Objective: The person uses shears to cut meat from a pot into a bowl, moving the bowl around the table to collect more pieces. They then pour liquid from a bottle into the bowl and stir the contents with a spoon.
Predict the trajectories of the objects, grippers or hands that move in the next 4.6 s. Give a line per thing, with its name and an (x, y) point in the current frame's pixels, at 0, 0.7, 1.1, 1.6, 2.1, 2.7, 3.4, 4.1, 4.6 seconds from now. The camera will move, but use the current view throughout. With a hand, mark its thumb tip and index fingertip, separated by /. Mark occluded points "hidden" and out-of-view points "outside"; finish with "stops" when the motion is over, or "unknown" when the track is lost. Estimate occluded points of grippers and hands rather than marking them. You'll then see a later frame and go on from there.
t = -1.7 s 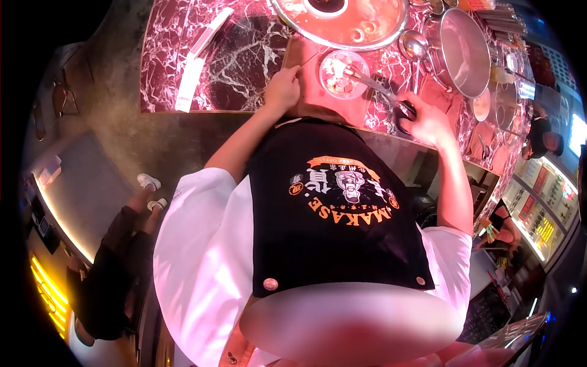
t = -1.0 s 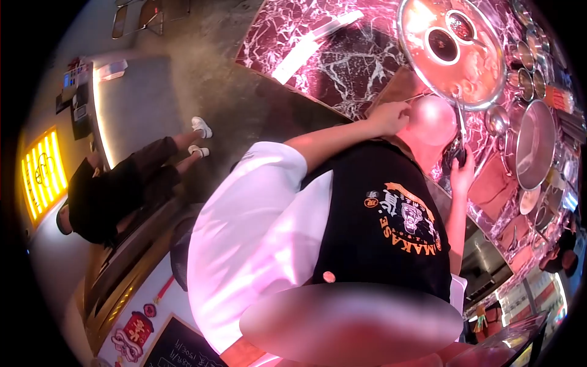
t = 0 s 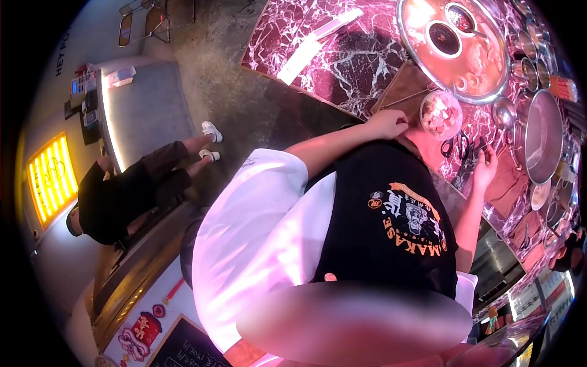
squeeze bottle of amber liquid: hidden hidden hidden hidden hidden (573, 173) (563, 170) (486, 168) (469, 160)
left hand: (406, 128)/(405, 123) (401, 129)/(400, 123) (401, 128)/(399, 123) (400, 125)/(399, 123) (399, 124)/(399, 122) (403, 119)/(399, 123) (401, 117)/(396, 123) (395, 119)/(395, 120) (346, 108)/(349, 106)
right hand: (482, 151)/(488, 146) (471, 145)/(476, 140) unknown

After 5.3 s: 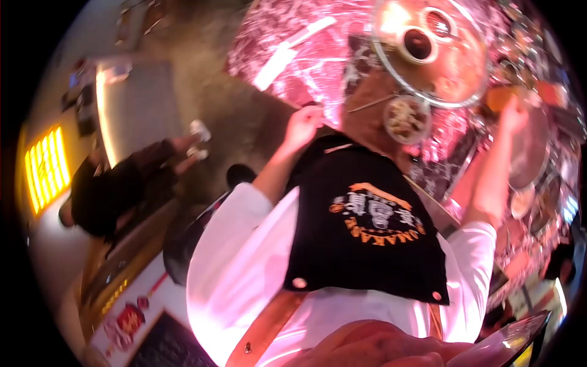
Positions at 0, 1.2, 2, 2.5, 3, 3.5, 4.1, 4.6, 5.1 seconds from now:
small steel ladle: hidden (472, 144) (473, 126) (434, 81) (441, 65) (440, 62) (446, 68) (445, 72) (447, 131)
left hand: (319, 112)/(323, 111) (277, 92)/(267, 83) (298, 112)/(296, 107) (308, 125)/(296, 103) (310, 127)/(297, 102) (312, 127)/(297, 102) (313, 127)/(296, 102) (309, 125)/(297, 102) (312, 124)/(301, 103)
right hand: (512, 95)/(518, 107) (455, 171)/(465, 173) (472, 136)/(471, 127) (426, 75)/(422, 68) (440, 61)/(436, 58) (441, 59)/(436, 57) (450, 63)/(444, 62) (466, 85)/(459, 78) (472, 160)/(467, 148)

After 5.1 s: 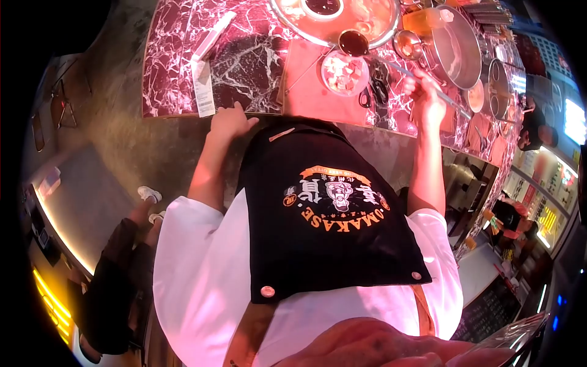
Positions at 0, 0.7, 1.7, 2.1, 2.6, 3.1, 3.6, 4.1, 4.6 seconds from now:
black-handled kitchen shears: (376, 83) (376, 83) (376, 83) (376, 83) (376, 83) (374, 81) (398, 88) (383, 97) (399, 93)
small steel ladle: (390, 64) (385, 90) (378, 24) (391, 85) (423, 73) (416, 72) stops
left hand: (256, 120)/(234, 106) (257, 122)/(235, 107) (257, 119)/(236, 108) (261, 122)/(234, 103) (271, 135)/(256, 132) (308, 210)/(302, 207) (272, 192)/(272, 189) (284, 202)/(283, 205) (277, 193)/(278, 190)
right hand: (425, 79)/(414, 70) (404, 121)/(400, 111) (406, 37)/(398, 32) (415, 106)/(408, 97) (432, 103)/(429, 94) (383, 97)/(385, 87) (403, 103)/(402, 87) (398, 116)/(394, 97) (408, 110)/(403, 94)

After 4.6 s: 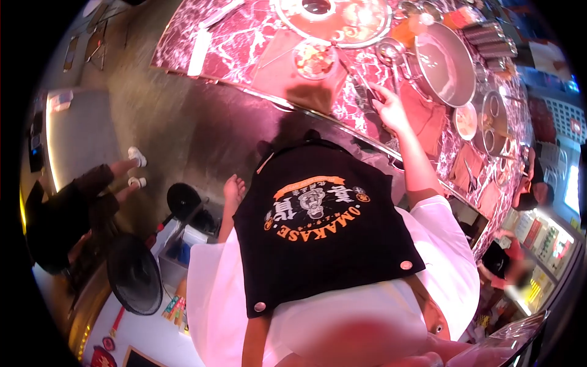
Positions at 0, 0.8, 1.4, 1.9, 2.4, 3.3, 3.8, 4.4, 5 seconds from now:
black-handled kitchen shears: (363, 81) (360, 65) hidden hidden hidden (344, 53) (350, 59) stops
clear plastic lid: hidden hidden (210, 342) hidden hidden (321, 63) (320, 52) stops
left hand: (234, 174)/(237, 175) (253, 199)/(254, 197) (228, 348)/(227, 347) (225, 347)/(225, 346) (200, 246)/(197, 245) (267, 6)/(267, 5) outside outside outside
right hand: (373, 102)/(369, 85) (362, 87)/(370, 74) (317, 93)/(327, 89) (332, 134)/(332, 126) (289, 144)/(290, 146) (339, 67)/(344, 67) (300, 53)/(321, 35) (299, 55)/(312, 36) (299, 59)/(309, 41)

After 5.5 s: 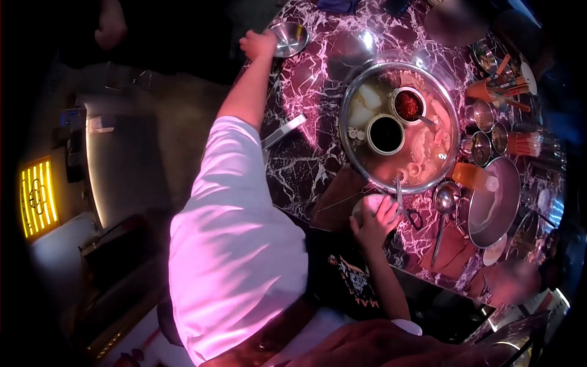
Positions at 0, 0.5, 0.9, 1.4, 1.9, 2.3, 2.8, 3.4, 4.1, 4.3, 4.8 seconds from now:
clear plastic bowl of meat: (371, 213) (371, 213) (371, 213) (371, 213) (375, 218) (376, 214) (300, 195) (249, 130) stops
clear plastic lid: (371, 211) (372, 209) (373, 211) (374, 213) (376, 215) (376, 212) (300, 192) (248, 127) stops
shallow steel bowl: (287, 39) (296, 71) (424, 227) (465, 270) stops
left hand: (265, 31)/(253, 31) (276, 77)/(274, 79) (418, 210)/(419, 204) (461, 263)/(462, 255) (370, 230)/(374, 223) (252, 197)/(251, 193) (250, 191)/(251, 186) (247, 194)/(247, 188) (256, 203)/(257, 197) (296, 224)/(299, 217) (340, 237)/(342, 225)
right hand: (353, 218)/(365, 199) (354, 219)/(366, 199) (358, 224)/(371, 210) (402, 289)/(412, 285) (387, 235)/(390, 223) (381, 233)/(385, 220) (313, 210)/(316, 192) (261, 124)/(258, 115) (292, 165)/(297, 164) (335, 223)/(340, 222) (346, 251)/(351, 248)

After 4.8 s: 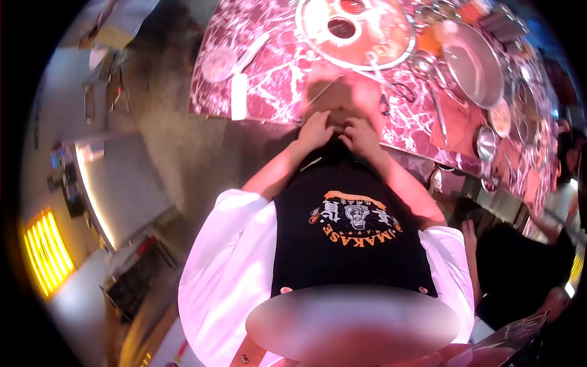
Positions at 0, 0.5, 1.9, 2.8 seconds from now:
left hand: (332, 125)/(331, 113) (352, 137)/(363, 121) (318, 187)/(317, 181) (267, 180)/(268, 178)
right hand: (344, 136)/(347, 132) (366, 233)/(364, 234) outside (383, 300)/(376, 305)

